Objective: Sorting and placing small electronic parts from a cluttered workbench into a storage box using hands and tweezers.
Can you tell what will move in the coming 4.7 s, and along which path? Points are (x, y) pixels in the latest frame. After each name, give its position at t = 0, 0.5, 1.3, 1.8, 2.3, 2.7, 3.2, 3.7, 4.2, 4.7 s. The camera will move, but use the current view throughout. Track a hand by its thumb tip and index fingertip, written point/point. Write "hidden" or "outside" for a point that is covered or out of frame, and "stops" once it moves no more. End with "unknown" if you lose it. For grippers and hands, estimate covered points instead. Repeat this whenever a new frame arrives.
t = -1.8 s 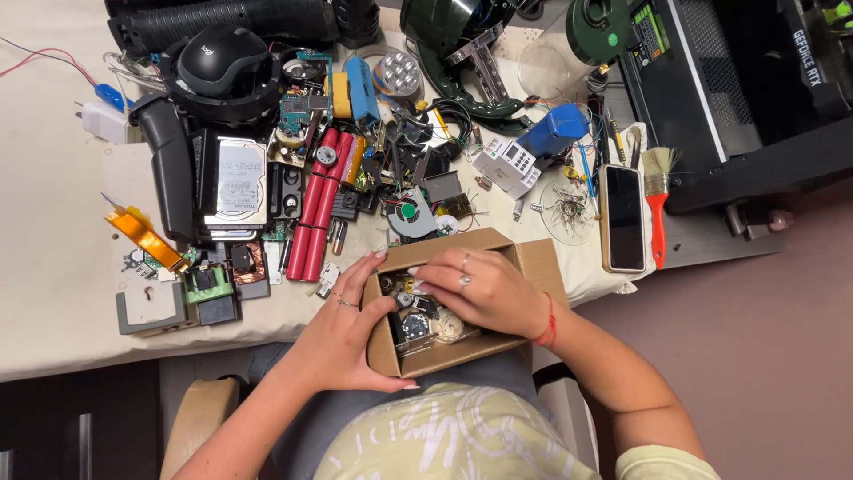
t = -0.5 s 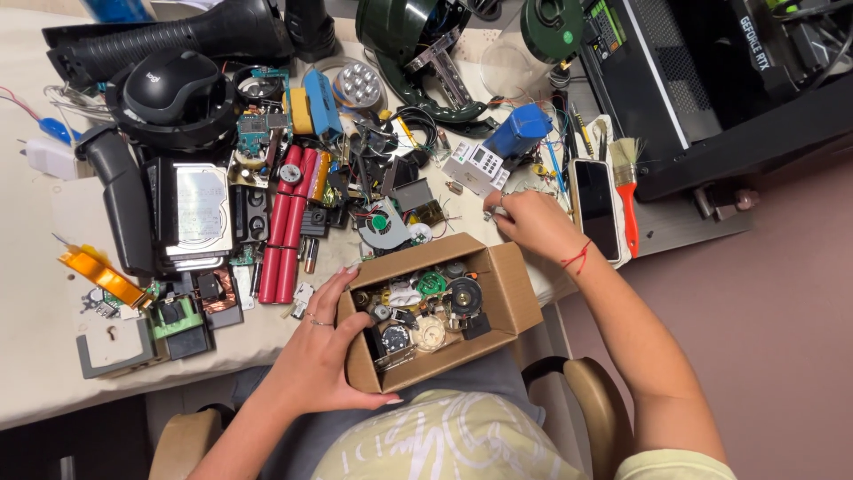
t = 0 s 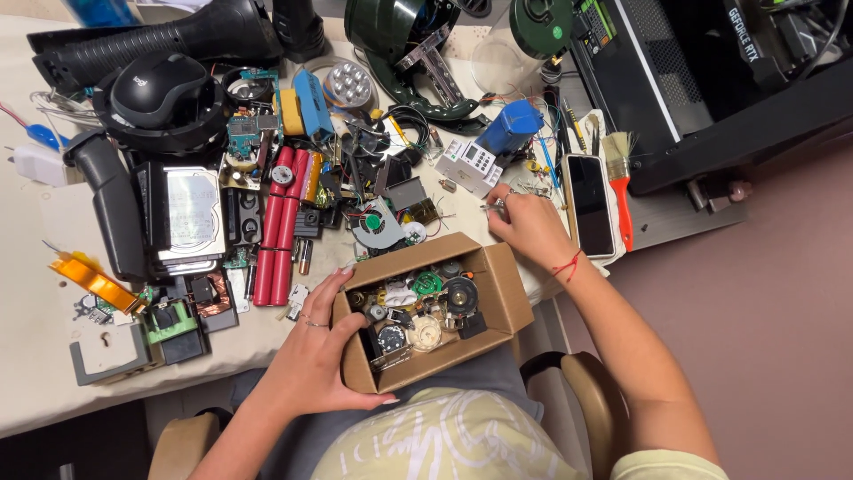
small silver metal part: (493, 207) (541, 191) (464, 262) (459, 263) hidden hidden hidden hidden hidden hidden
small metal cylinder: (448, 185) (448, 185) (448, 185) (448, 185) (448, 185) (448, 185) (449, 190) (456, 185) (430, 235) (371, 311)
right hand: (493, 215)/(493, 206) (524, 193)/(527, 189) (469, 264)/(468, 261) (465, 269)/(468, 267) (473, 210)/(473, 207) (454, 197)/(457, 182) (451, 198)/(459, 193) (459, 197)/(463, 189) (438, 247)/(425, 229) (381, 324)/(377, 308)

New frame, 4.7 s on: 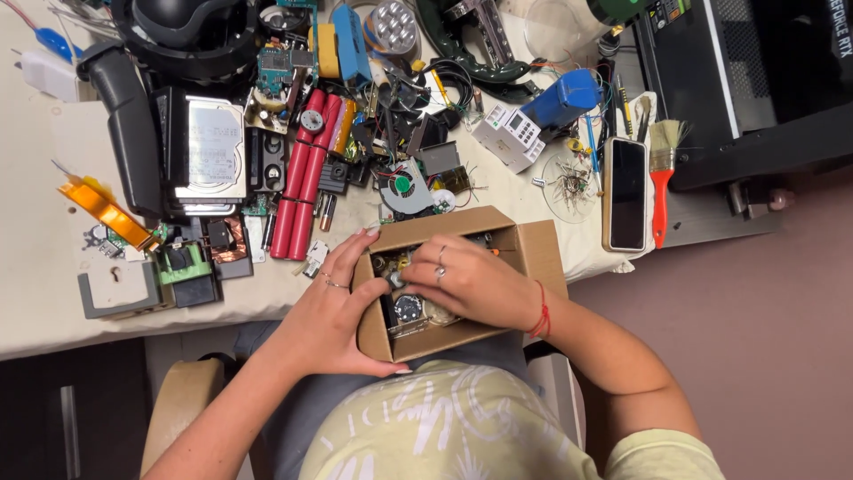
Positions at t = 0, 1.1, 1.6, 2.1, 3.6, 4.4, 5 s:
flat gray rectangular plate: (441, 157) (437, 159) (446, 169) (449, 201) (407, 261) stops
shiny yellow translucent film piece: (453, 180) (453, 180) (453, 180) (453, 180) (453, 180) (460, 174) (523, 277)
right hand: (407, 292)/(403, 276) (454, 177)/(452, 148) (461, 171)/(459, 159) (470, 204)/(469, 199) (481, 183)/(478, 164) (465, 191)/(471, 165) (523, 304)/(517, 250)

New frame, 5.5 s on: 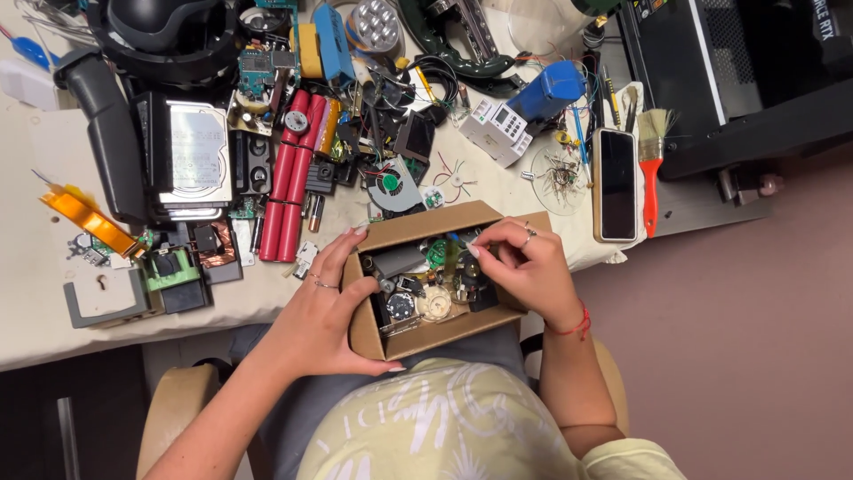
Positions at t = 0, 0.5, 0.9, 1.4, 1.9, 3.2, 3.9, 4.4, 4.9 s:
open cardboard box: (435, 284) (434, 282) (435, 283) (433, 282) (438, 284) (436, 282) (432, 312) (405, 318) (402, 326)
shiny yellow translucent film piece: (456, 253) (452, 258) (449, 253) (385, 283) stops
small green circuit board: hidden hidden hidden hidden hidden (482, 242) (419, 308) stops
left hand: (403, 368)/(379, 289) (402, 366)/(379, 288) (404, 367)/(380, 287) (405, 366)/(380, 288) (404, 369)/(383, 290) (403, 367)/(380, 289) (396, 392)/(371, 325) (377, 407)/(340, 346) (372, 413)/(337, 347)
right hand: (481, 249)/(479, 248) (463, 274)/(456, 245) (453, 271)/(461, 245) (478, 229)/(484, 218) (463, 187)/(469, 172) (498, 251)/(496, 238) (493, 282)/(481, 266) (475, 230)/(467, 220) (441, 194)/(443, 169)

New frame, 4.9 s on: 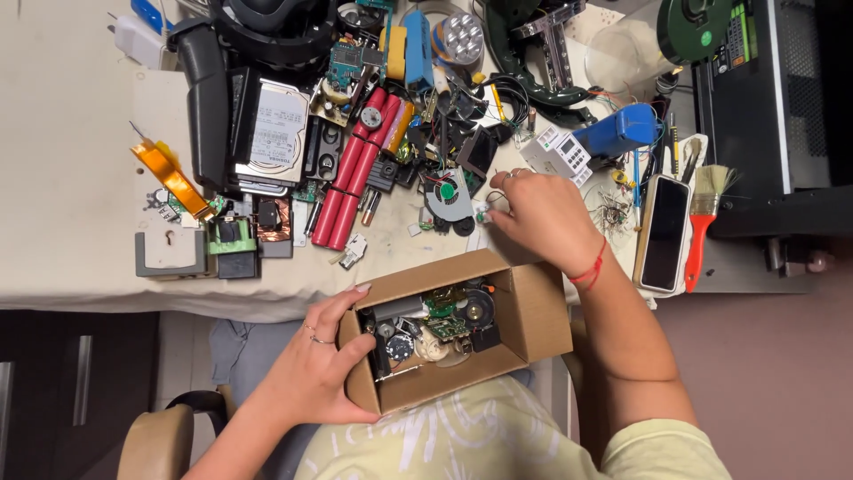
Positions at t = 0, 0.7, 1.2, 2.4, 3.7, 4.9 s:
open cardboard box: (435, 333) (434, 330) (444, 315) (463, 319) (460, 317) (455, 314)
small white disc with green center: (484, 213) (510, 209) (493, 290) (502, 285) stops
gray laptop cooling fan: (448, 195) (448, 195) (448, 195) (449, 194) (491, 164) (527, 133)
left hand: (391, 413)/(370, 341) (389, 409)/(375, 336) (405, 398)/(388, 316) (419, 396)/(411, 316) (419, 397)/(407, 317) (407, 388)/(397, 312)
right hand: (494, 211)/(498, 186) (511, 216)/(517, 205) (499, 299)/(501, 286) (461, 224)/(432, 173) (518, 178)/(510, 149) (552, 134)/(561, 127)

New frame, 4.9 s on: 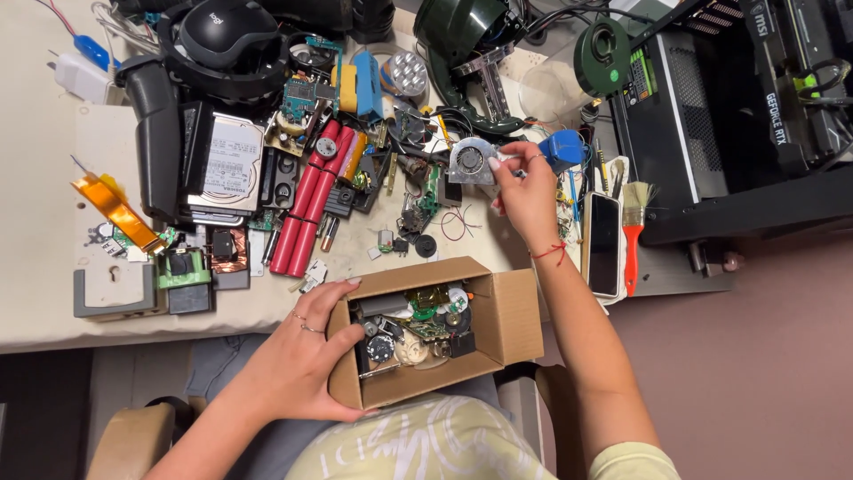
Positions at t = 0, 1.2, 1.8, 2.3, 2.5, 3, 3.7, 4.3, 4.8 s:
gray laptop cooling fan: (472, 160) (454, 187) stops
round black plastic piece: (424, 245) (426, 247) (452, 284) (448, 323) (445, 324) hidden hidden hidden hidden
right hand: (494, 160)/(502, 154) (421, 256)/(433, 237) (441, 297)/(453, 277) (439, 338)/(439, 314) (439, 336)/(437, 313) (473, 278)/(475, 260) (417, 224)/(398, 198) (416, 231)/(392, 204) (400, 230)/(402, 207)

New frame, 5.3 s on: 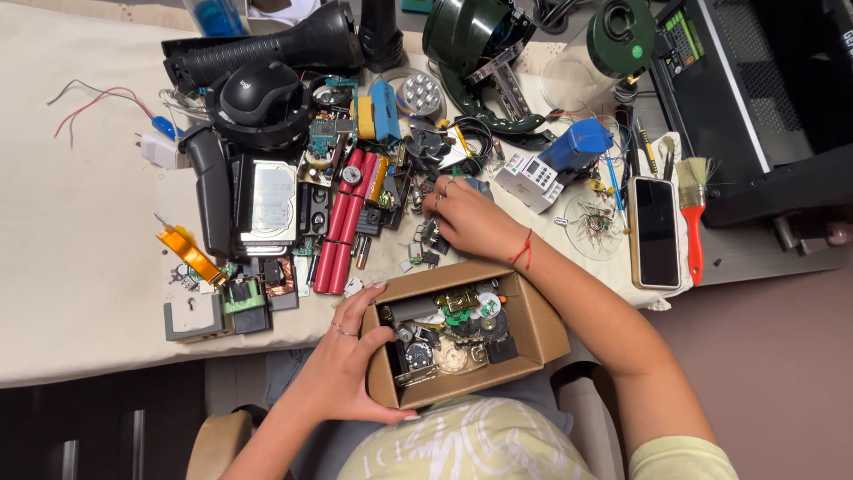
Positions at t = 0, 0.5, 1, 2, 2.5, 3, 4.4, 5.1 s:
small dark circuit board with wires: (429, 229) (423, 226) (426, 213) (431, 212) (431, 244) stops
right hand: (442, 217)/(428, 217) (432, 219)/(432, 213) (429, 214)/(430, 208) (434, 202)/(436, 199) (444, 178)/(453, 185) (522, 203)/(532, 201) (518, 230)/(511, 212) (447, 248)/(451, 248)

